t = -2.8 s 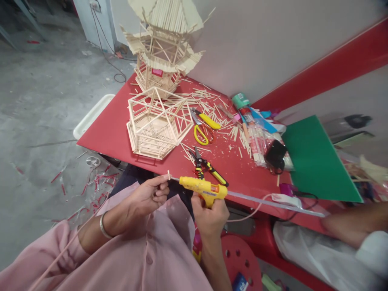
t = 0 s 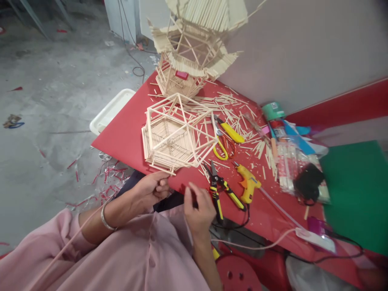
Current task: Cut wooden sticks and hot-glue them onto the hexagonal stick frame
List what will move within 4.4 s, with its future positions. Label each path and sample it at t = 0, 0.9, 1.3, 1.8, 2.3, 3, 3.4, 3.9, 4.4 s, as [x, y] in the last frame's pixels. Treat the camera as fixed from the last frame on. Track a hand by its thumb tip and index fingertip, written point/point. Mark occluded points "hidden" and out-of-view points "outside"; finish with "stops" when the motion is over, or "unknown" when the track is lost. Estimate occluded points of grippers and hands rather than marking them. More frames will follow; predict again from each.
left hand: [171, 175]/[160, 182] [170, 175]/[161, 178] [168, 178]/[162, 174] stops
right hand: [191, 190]/[191, 183] [182, 181]/[180, 178] stops

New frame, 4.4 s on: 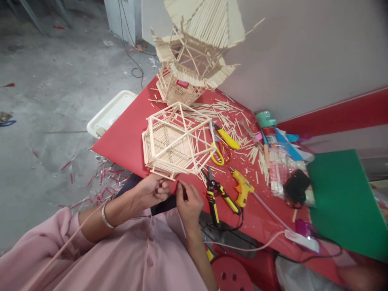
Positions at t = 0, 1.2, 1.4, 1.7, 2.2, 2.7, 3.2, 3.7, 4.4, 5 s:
left hand: [168, 178]/[163, 178] [168, 177]/[164, 179] [168, 177]/[164, 180] [168, 179]/[163, 183] [167, 180]/[171, 184] [178, 191]/[168, 195] [204, 207]/[192, 207] [203, 197]/[193, 202] [202, 197]/[191, 201] [202, 192]/[192, 192]
right hand: [181, 186]/[178, 182] [181, 186]/[178, 182] [181, 186]/[178, 182] [181, 186]/[178, 182] [178, 187]/[179, 178] [205, 194]/[206, 189] [237, 190]/[230, 186] [227, 174]/[221, 171] [224, 171]/[217, 167] [215, 156]/[211, 154]

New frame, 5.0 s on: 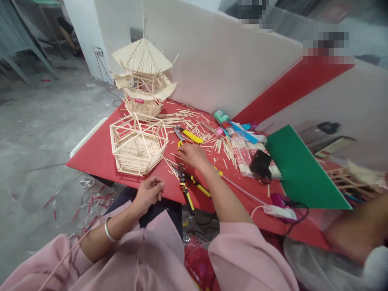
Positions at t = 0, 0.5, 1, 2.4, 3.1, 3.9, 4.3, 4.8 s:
thin wooden stick: hidden hidden [167, 125] [159, 186] [129, 190] [120, 181] [119, 179] [121, 178]
left hand: [167, 181]/[163, 185] [167, 176]/[163, 185] [166, 174]/[162, 183] [164, 189]/[163, 187] [131, 185]/[131, 191] [122, 177]/[121, 183] [123, 175]/[121, 183] [122, 175]/[124, 178]
right hand: [180, 151]/[179, 151] [169, 131]/[168, 132] [170, 129]/[169, 131] [183, 194]/[192, 178] [187, 201]/[195, 177] [192, 203]/[197, 179] stops

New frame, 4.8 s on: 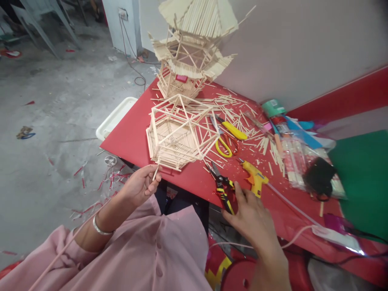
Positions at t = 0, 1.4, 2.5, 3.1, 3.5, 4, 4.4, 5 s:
black and yellow snips: [222, 184] [222, 184] [222, 184] [232, 213] [228, 212] [232, 207] [231, 207] [232, 211]
thin wooden stick: [156, 171] [157, 172] [158, 174] [210, 188] [220, 190] [223, 189] [224, 189] [221, 185]
left hand: [157, 166]/[160, 170] [157, 167]/[159, 172] [160, 170]/[160, 176] [214, 191]/[206, 194] [220, 194]/[213, 197] [223, 196]/[218, 200] [227, 195]/[215, 204] [222, 189]/[211, 198]
right hand: [227, 204]/[236, 182] [226, 204]/[235, 181] [226, 204]/[236, 181] [234, 239]/[239, 204] [231, 236]/[232, 199] [232, 224]/[231, 196] [231, 225]/[229, 194] [236, 236]/[225, 202]

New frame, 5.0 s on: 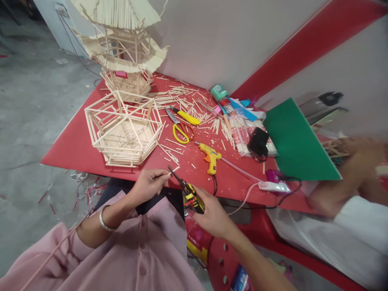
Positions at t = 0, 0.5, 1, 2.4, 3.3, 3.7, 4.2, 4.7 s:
black and yellow snips: [189, 192] [192, 184] [189, 197] [171, 160] stops
yellow-handled scissors: [178, 129] [178, 129] [178, 129] [184, 121] [187, 205] [188, 216] [187, 199] [173, 200]
thin wooden stick: [173, 171] [172, 171] [171, 170] [159, 175] [166, 185] [169, 193] [157, 185] [153, 183]
left hand: [173, 174]/[167, 186] [172, 164]/[170, 156] [178, 186]/[182, 173] [163, 175]/[161, 176] [165, 188]/[171, 194] [173, 196]/[170, 204] [159, 181]/[156, 183] [156, 182]/[150, 183]
right hand: [196, 212]/[184, 186] [198, 209]/[190, 198] [213, 235]/[183, 214] [184, 122]/[191, 116] [179, 211]/[183, 189] [182, 217]/[183, 200] [178, 200]/[183, 182] [172, 201]/[173, 184]

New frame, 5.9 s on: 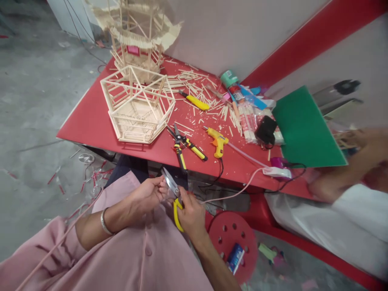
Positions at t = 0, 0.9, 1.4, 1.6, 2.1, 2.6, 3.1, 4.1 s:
yellow-handled scissors: [176, 198] [182, 108] stops
thin wooden stick: [165, 183] [130, 150] [126, 142] [127, 142] [125, 140] [125, 140] [125, 140] [170, 139]
left hand: [166, 180]/[161, 178] [134, 152]/[133, 157] [129, 147]/[124, 148] [129, 146]/[124, 148] [129, 143]/[122, 146] [128, 143]/[120, 147] [129, 144]/[121, 147] [174, 141]/[171, 144]
right hand: [178, 199]/[178, 186] [193, 110]/[199, 102] [196, 153]/[197, 150] [180, 145]/[179, 142] [180, 147]/[178, 144] [182, 149]/[180, 146] [182, 149]/[181, 146] [186, 124]/[186, 126]

